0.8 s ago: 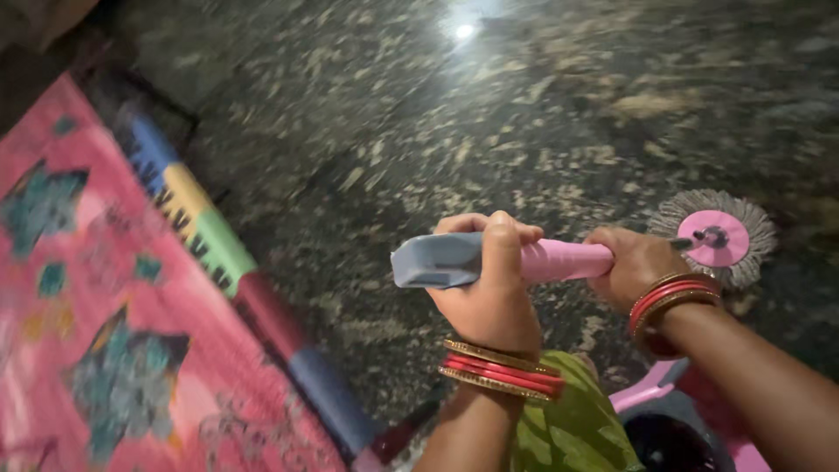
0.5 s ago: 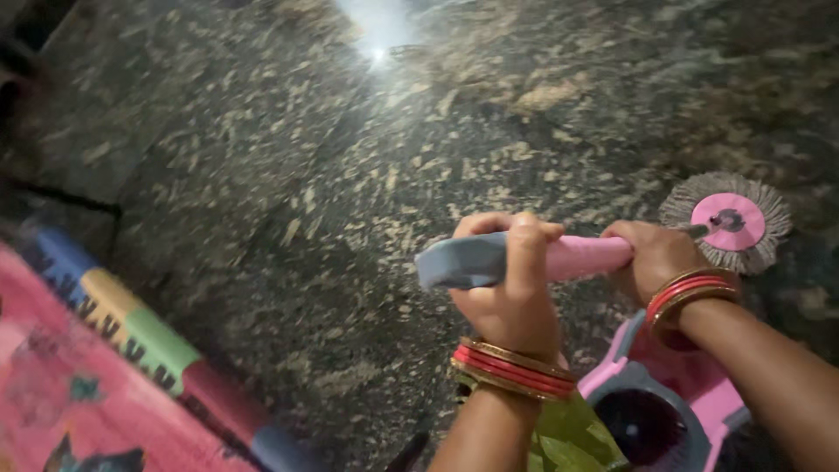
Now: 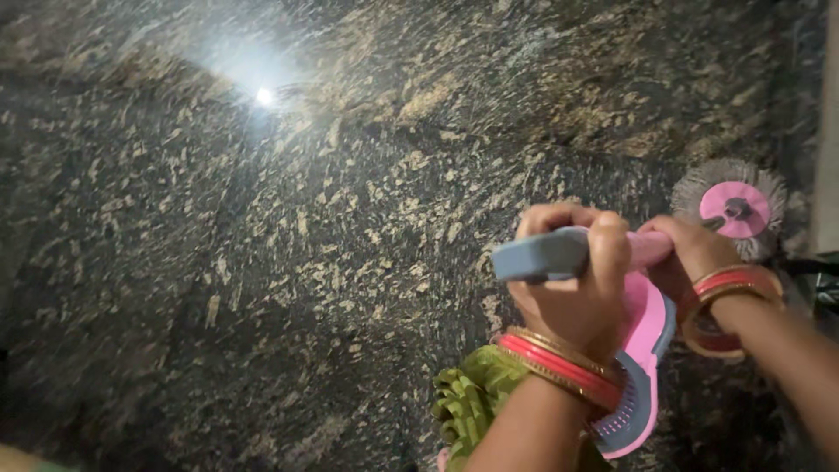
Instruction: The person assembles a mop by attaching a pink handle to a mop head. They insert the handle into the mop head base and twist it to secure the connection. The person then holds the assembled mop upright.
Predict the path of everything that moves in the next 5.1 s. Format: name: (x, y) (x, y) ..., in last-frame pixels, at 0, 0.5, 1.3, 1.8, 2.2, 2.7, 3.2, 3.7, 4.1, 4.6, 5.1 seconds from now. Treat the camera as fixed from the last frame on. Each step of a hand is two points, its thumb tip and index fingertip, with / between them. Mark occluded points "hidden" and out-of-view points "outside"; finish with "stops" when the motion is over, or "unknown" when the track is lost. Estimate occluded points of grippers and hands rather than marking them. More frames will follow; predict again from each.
pink spin mop with grey grip: (649, 246) (593, 244) (342, 319) outside outside outside (386, 318) (589, 253) (610, 208) (537, 193) (333, 369)
left hand: (611, 222)/(591, 227) (557, 175)/(547, 193) (132, 359)/(130, 361) outside unknown
right hand: (645, 249)/(633, 237) (579, 249)/(577, 222) (398, 303)/(389, 287) outside outside outside (430, 304)/(419, 290) (586, 266)/(588, 255) (588, 248)/(594, 217) (533, 225)/(538, 204) (381, 346)/(372, 325)

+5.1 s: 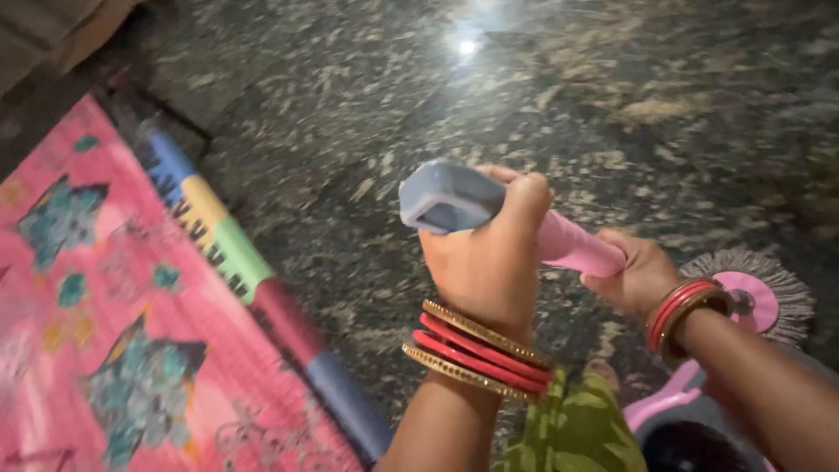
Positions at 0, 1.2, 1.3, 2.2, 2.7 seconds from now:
pink spin mop with grey grip: (593, 254) outside outside (471, 406) (464, 405)
left hand: (536, 177)/(521, 176) outside outside (311, 412)/(313, 411) (323, 414)/(322, 396)
right hand: (580, 276)/(580, 255) outside/(254, 459) (293, 463)/(288, 447) (493, 394)/(491, 373) (497, 399)/(515, 353)

